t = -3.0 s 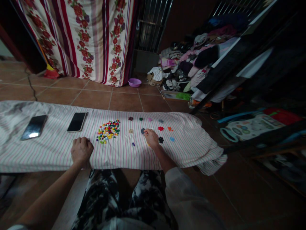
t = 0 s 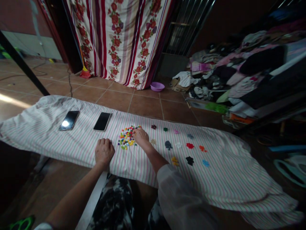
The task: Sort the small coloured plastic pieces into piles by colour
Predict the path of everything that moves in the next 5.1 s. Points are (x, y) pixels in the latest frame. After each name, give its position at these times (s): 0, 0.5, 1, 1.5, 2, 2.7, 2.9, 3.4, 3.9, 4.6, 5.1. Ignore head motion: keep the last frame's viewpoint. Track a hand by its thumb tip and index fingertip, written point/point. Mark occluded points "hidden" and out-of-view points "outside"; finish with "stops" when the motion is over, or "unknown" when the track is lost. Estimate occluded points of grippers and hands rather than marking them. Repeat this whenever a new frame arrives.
small grey plastic piece: (133, 131) (133, 132) (138, 135) (158, 139) (171, 145) (170, 143) hidden hidden hidden hidden hidden
small black plastic piece: hidden hidden hidden hidden hidden hidden hidden hidden (136, 127) (139, 129) (148, 137)
right hand: (134, 134)/(132, 134) (133, 133)/(132, 132) (138, 138)/(137, 135) (160, 141)/(157, 138) (173, 146)/(170, 144) (172, 143)/(168, 141) (164, 139)/(159, 138) (142, 131)/(137, 130) (137, 128)/(134, 129) (139, 131)/(139, 130) (149, 138)/(149, 138)

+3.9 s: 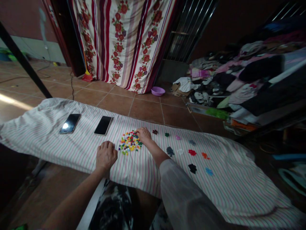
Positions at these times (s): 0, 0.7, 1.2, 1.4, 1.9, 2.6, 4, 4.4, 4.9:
small black plastic piece: (137, 132) (140, 134) (149, 142) (163, 147) (196, 170) (193, 169) hidden hidden hidden
left hand: (113, 149)/(113, 148) (112, 149)/(112, 148) (111, 150)/(111, 150) (110, 151)/(110, 149) (112, 171)/(110, 157) (113, 172)/(109, 158) (112, 169)/(110, 158) stops
right hand: (138, 133)/(135, 134) (140, 136)/(140, 135) (150, 144)/(150, 143) (163, 149)/(163, 148) (197, 170)/(197, 170) (195, 171)/(192, 168) (146, 138)/(142, 136) (139, 133)/(136, 133) (138, 133)/(136, 133)

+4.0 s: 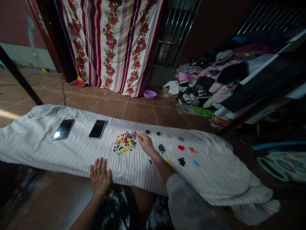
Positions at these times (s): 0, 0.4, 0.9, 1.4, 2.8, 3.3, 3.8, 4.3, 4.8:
small grey plastic piece: hidden hidden (131, 133) (132, 134) (166, 153) (167, 150) (164, 151) stops
right hand: (139, 138)/(135, 137) (133, 134)/(130, 134) (132, 134)/(130, 134) (131, 134)/(131, 134) (166, 155)/(166, 153) (167, 152)/(166, 149) (167, 154)/(163, 151) stops

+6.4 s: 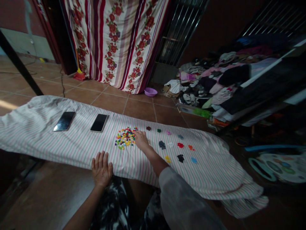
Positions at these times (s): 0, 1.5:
right hand: (137, 137)/(132, 133) (133, 142)/(127, 138)

